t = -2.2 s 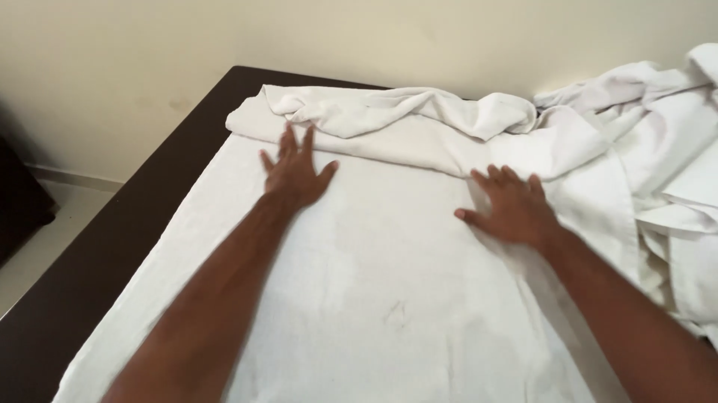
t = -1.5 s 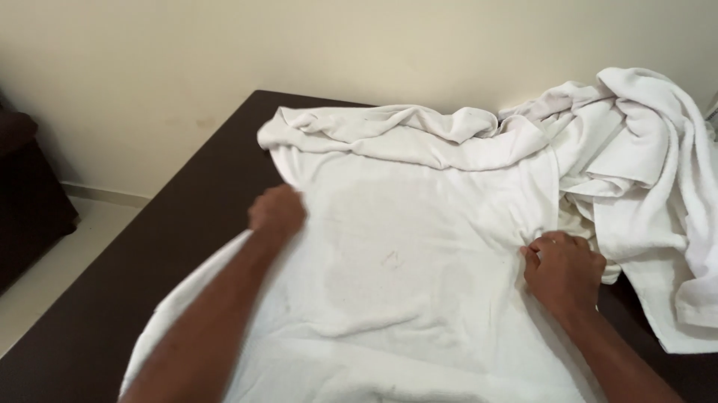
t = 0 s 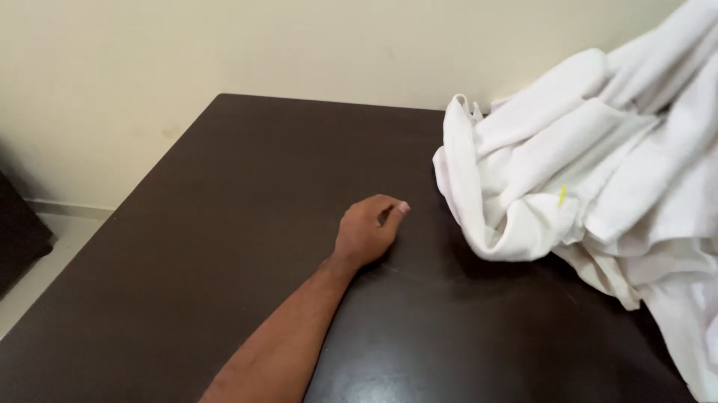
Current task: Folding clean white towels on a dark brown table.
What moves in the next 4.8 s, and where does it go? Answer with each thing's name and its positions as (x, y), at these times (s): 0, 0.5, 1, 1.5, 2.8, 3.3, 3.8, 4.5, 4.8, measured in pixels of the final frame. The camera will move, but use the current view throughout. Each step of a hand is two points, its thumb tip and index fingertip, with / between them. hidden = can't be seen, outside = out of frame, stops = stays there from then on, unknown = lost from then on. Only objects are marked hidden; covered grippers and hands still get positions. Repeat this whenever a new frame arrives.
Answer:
white towel with yellow tag: (547, 202) (588, 154) (585, 146) (567, 169) (362, 248) (340, 271) (343, 295) (359, 290) (363, 290)
left hand: (402, 204)/(399, 203) (446, 234)/(442, 206) (454, 240)/(467, 222) (280, 149)/(275, 131) (63, 230)/(17, 210) (80, 233)/outside (275, 221)/(245, 177) (327, 188)/(307, 173) (269, 187)/(252, 175)

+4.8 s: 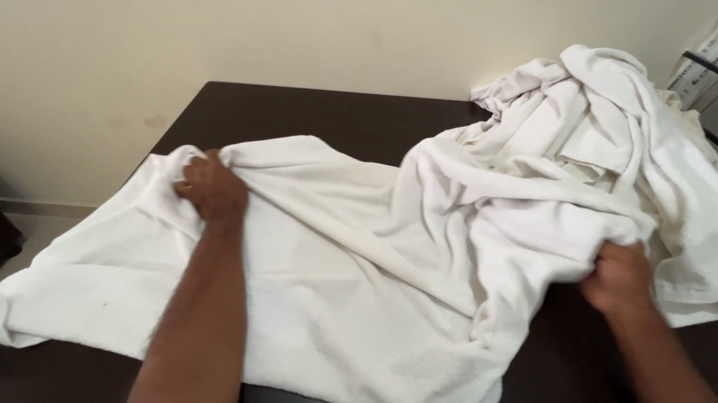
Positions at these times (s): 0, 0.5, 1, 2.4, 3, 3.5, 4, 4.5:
white towel with yellow tag: (337, 263) (350, 267) (353, 258) (323, 254) (319, 264) (326, 257) (317, 243) (324, 243)
left hand: (243, 174)/(225, 163) (277, 170)/(262, 145) (388, 220)/(361, 186) (331, 189)/(322, 173) (346, 197)/(316, 168) (344, 185)/(311, 159) (343, 166)/(308, 146) (339, 170)/(327, 159)
right hand: (589, 236)/(590, 211) (604, 254)/(609, 243) unknown

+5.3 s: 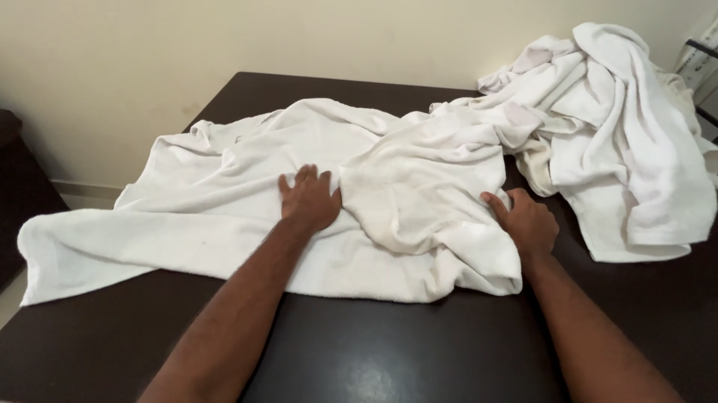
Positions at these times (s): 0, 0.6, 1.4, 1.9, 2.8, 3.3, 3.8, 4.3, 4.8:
white towel with yellow tag: (320, 201) (333, 217) (338, 215) (337, 202) (345, 183) (338, 201) (321, 206) (313, 201) (329, 190)
left hand: (339, 190)/(328, 173) (367, 217)/(334, 183) (399, 211)/(396, 186) (424, 247)/(425, 244) (368, 227)/(388, 222) (425, 282)/(447, 279) (436, 323)/(479, 320) (378, 225)/(396, 216) (172, 161)/(192, 147)
right hand: (483, 195)/(509, 199) (540, 225)/(581, 226) (451, 202)/(450, 202) (568, 169)/(570, 159) (682, 194)/(680, 183) (641, 145)/(628, 142) (440, 219)/(427, 223) (430, 236)/(428, 230) (499, 193)/(491, 196)

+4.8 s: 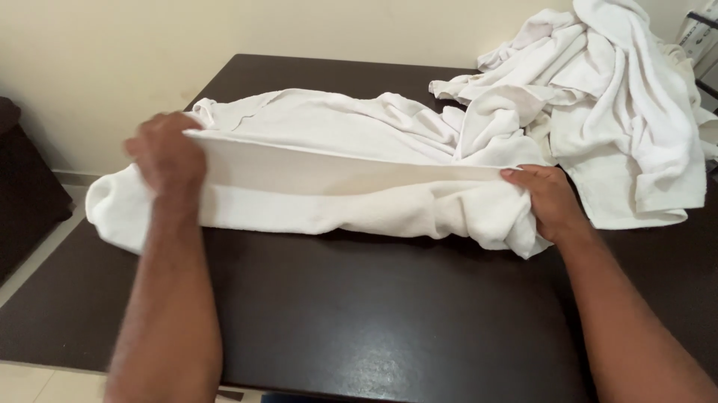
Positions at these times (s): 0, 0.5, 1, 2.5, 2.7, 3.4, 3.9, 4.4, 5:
white towel with yellow tag: (337, 174) (331, 181) (340, 183) (368, 182) (369, 182) (377, 187) (382, 185) stops
left hand: (183, 145)/(202, 132) (112, 166)/(97, 156) (79, 145)/(78, 150) (318, 167)/(320, 151) (326, 182)/(338, 165) (339, 175)/(349, 157) (386, 214)/(391, 171) (363, 198)/(386, 165) (385, 207)/(383, 188)
right hand: (504, 175)/(496, 179) (492, 216)/(486, 223) (484, 217)/(479, 237) (407, 255)/(412, 227) (409, 258)/(400, 222) (547, 166)/(508, 158) (436, 200)/(434, 179) (437, 214)/(421, 162) (430, 231)/(394, 188)

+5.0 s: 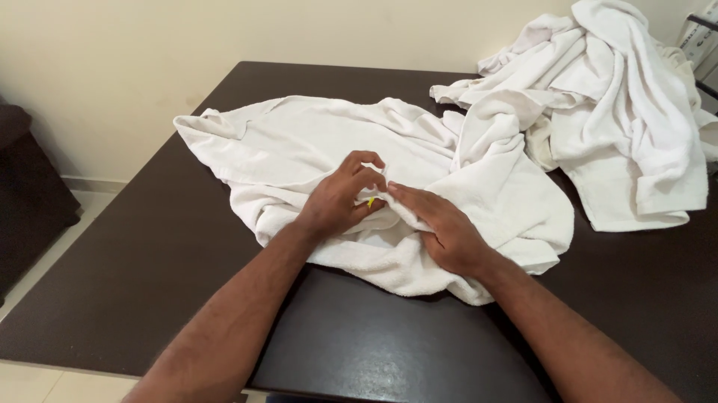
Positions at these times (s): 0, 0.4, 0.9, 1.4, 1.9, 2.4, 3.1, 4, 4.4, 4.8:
white towel with yellow tag: (381, 185) (381, 184) (382, 183) (380, 183) (384, 181) (383, 183) (363, 186) (318, 165) (304, 171) (306, 178)
left hand: (382, 207)/(381, 188) (390, 222)/(396, 204) (403, 236)/(409, 217) (402, 213)/(414, 198) (399, 215)/(412, 190) (398, 217)/(405, 200) (196, 119)/(180, 106) (55, 154)/(18, 166) (26, 161)/(16, 154) (44, 157)/(31, 157)
right hand: (427, 230)/(392, 187) (402, 237)/(403, 209) (415, 217)/(411, 206) (426, 203)/(417, 192) (418, 211)/(419, 203) (412, 219)/(412, 211) (491, 193)/(476, 163) (518, 188)/(509, 175) (479, 224)/(470, 212) (473, 222)/(461, 195)

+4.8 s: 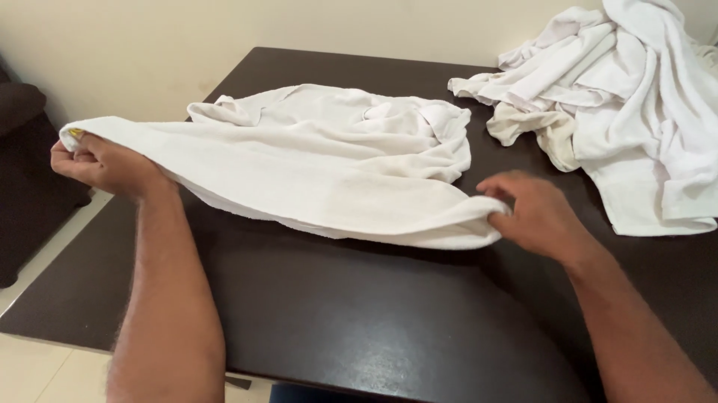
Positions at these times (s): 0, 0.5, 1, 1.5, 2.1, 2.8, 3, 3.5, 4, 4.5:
white towel with yellow tag: (325, 168) (328, 176) (325, 167) (325, 168) (341, 187) (364, 178) (368, 181) (364, 179) (362, 178) (372, 178)
left hand: (78, 137)/(66, 137) (91, 135)/(87, 138) (97, 136)/(84, 133) (76, 155)/(75, 146) (124, 151)/(103, 143) (430, 221)/(457, 162) (434, 220)/(450, 152) (419, 208)/(444, 153) (431, 209)/(434, 195) (420, 207)/(417, 187)
right hand: (491, 218)/(479, 190) (467, 240)/(454, 223) (532, 189)/(516, 178) (559, 223)/(533, 197) (484, 241)/(477, 252) (473, 188)/(448, 202) (445, 209)/(434, 205) (446, 212)/(439, 197) (430, 213)/(444, 195) (438, 214)/(436, 202)

